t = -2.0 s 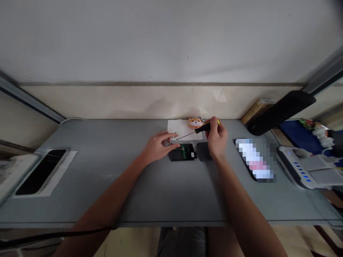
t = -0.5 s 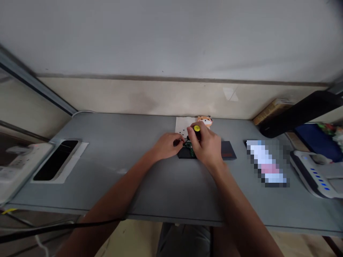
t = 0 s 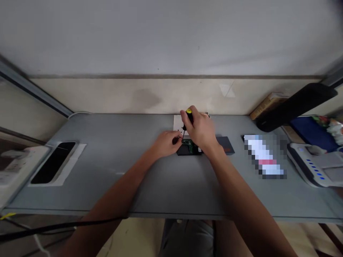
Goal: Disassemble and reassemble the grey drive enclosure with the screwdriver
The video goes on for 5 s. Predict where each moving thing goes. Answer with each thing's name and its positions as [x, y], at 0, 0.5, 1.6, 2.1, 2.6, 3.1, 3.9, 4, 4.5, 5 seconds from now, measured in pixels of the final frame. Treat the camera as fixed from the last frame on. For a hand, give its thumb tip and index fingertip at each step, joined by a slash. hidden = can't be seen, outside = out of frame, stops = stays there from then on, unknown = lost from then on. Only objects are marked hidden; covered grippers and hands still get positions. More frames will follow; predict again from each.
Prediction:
black and yellow screwdriver: [186, 123] [191, 122] [198, 125] [204, 122] [206, 122] [202, 124] [199, 124] [199, 125] [197, 125] [192, 125]
left hand: [178, 140]/[180, 143] [178, 141]/[180, 141] [179, 142]/[181, 141] [185, 138]/[186, 140] [183, 139]/[185, 139] [172, 136]/[179, 134] [174, 139]/[181, 141] [175, 139]/[181, 141] [177, 140]/[182, 142] [179, 141]/[181, 144]
right hand: [179, 111]/[186, 119] [184, 112]/[185, 119] [204, 106]/[200, 118] [218, 101]/[210, 116] [224, 99]/[214, 115] [212, 104]/[207, 117] [206, 106]/[203, 117] [206, 106]/[203, 117] [202, 107]/[199, 116] [198, 107]/[189, 115]

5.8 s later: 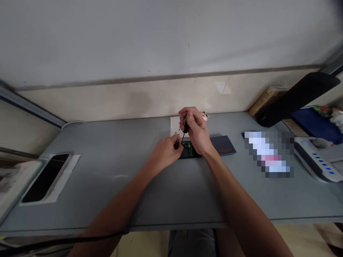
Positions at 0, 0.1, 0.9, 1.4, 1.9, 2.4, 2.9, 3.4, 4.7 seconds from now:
black and yellow screwdriver: [185, 128] [185, 128] [189, 127] [186, 127] [187, 128] [191, 126] [191, 127] [193, 131] [214, 123]
right hand: [189, 111]/[180, 115] [184, 113]/[182, 119] [193, 110]/[190, 118] [192, 109]/[185, 119] [191, 110]/[185, 121] [189, 111]/[191, 120] [190, 110]/[189, 120] [189, 110]/[194, 120] [244, 91]/[224, 115]

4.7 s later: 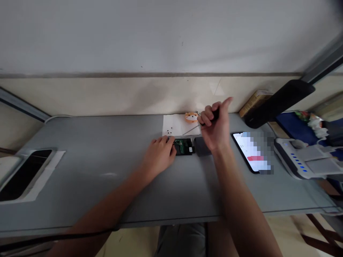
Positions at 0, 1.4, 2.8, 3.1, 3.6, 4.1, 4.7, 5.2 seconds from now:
black and yellow screwdriver: [204, 122] [207, 127] [201, 128] [196, 127] [199, 127] [202, 128] [203, 124] [206, 124]
left hand: [170, 146]/[173, 143] [181, 145]/[183, 144] [186, 152]/[186, 145] [186, 152]/[186, 147] [188, 152]/[186, 148] stops
right hand: [231, 93]/[213, 115] [223, 98]/[211, 125] [211, 102]/[201, 126] [203, 109]/[191, 128] [203, 111]/[193, 124] [204, 110]/[199, 118] [209, 104]/[199, 120] [216, 103]/[203, 116]

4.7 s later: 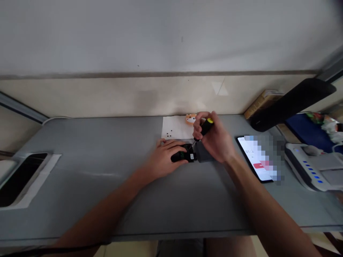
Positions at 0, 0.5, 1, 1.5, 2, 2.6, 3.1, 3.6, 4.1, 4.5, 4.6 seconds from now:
black and yellow screwdriver: [204, 130] [208, 129] [207, 129] [209, 133] [206, 133] [197, 129] [191, 135] [181, 131] stops
left hand: [186, 159]/[187, 153] [188, 158]/[188, 153] [188, 159]/[187, 153] [187, 159]/[187, 153] [187, 159]/[188, 153] [173, 145]/[178, 149] [167, 144]/[169, 148] [170, 146]/[172, 150] stops
right hand: [210, 108]/[200, 124] [219, 107]/[205, 120] [217, 110]/[205, 125] [212, 113]/[205, 122] [210, 117]/[201, 130] [203, 120]/[198, 126] [193, 126]/[192, 132] [177, 112]/[177, 122] [181, 115]/[184, 123] [194, 107]/[177, 118] [191, 108]/[178, 119]

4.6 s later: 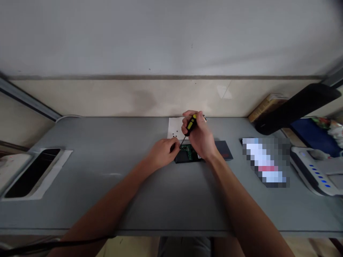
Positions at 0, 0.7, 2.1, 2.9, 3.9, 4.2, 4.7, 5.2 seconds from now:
black and yellow screwdriver: [190, 128] [195, 132] [211, 152] [203, 125] [205, 127] [206, 131] [207, 133] [207, 134]
enclosure base with green circuit board: [188, 153] [189, 153] hidden [195, 157] [192, 148] stops
grey enclosure cover: [222, 150] [222, 150] [200, 152] [195, 151] [192, 142] stops
right hand: [200, 109]/[187, 119] [195, 113]/[198, 124] [206, 164]/[199, 144] [216, 114]/[204, 125] [216, 116]/[207, 125] [214, 120]/[210, 127] [214, 124]/[211, 129] [213, 125]/[210, 130]

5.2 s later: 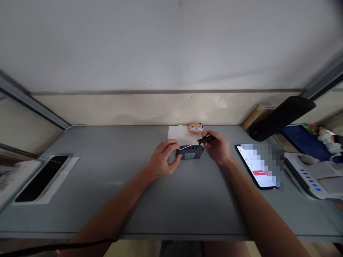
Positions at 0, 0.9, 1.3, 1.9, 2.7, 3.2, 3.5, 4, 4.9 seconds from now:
black and yellow screwdriver: [202, 141] [195, 138] [199, 137] [216, 139] [208, 134] [191, 140] [199, 137] [214, 132] [208, 139]
enclosure base with green circuit board: [189, 154] [189, 153] [190, 153] [189, 154] [190, 153] [194, 162] [192, 162] [196, 161] [193, 160]
grey enclosure cover: [190, 148] [189, 147] [191, 148] [190, 148] [191, 149] [194, 157] [192, 155] [198, 167] [193, 156]
left hand: [179, 154]/[181, 151] [172, 155]/[177, 159] [180, 151]/[185, 148] [184, 152]/[188, 150] [186, 154]/[196, 154] [185, 165]/[196, 159] [181, 164]/[188, 157] [191, 168]/[194, 154] [177, 145]/[184, 151]
right hand: [208, 132]/[205, 137] [199, 131]/[196, 137] [206, 127]/[202, 135] [223, 121]/[220, 134] [219, 121]/[210, 132] [198, 131]/[193, 138] [208, 125]/[201, 134] [226, 120]/[219, 130] [217, 120]/[212, 134]

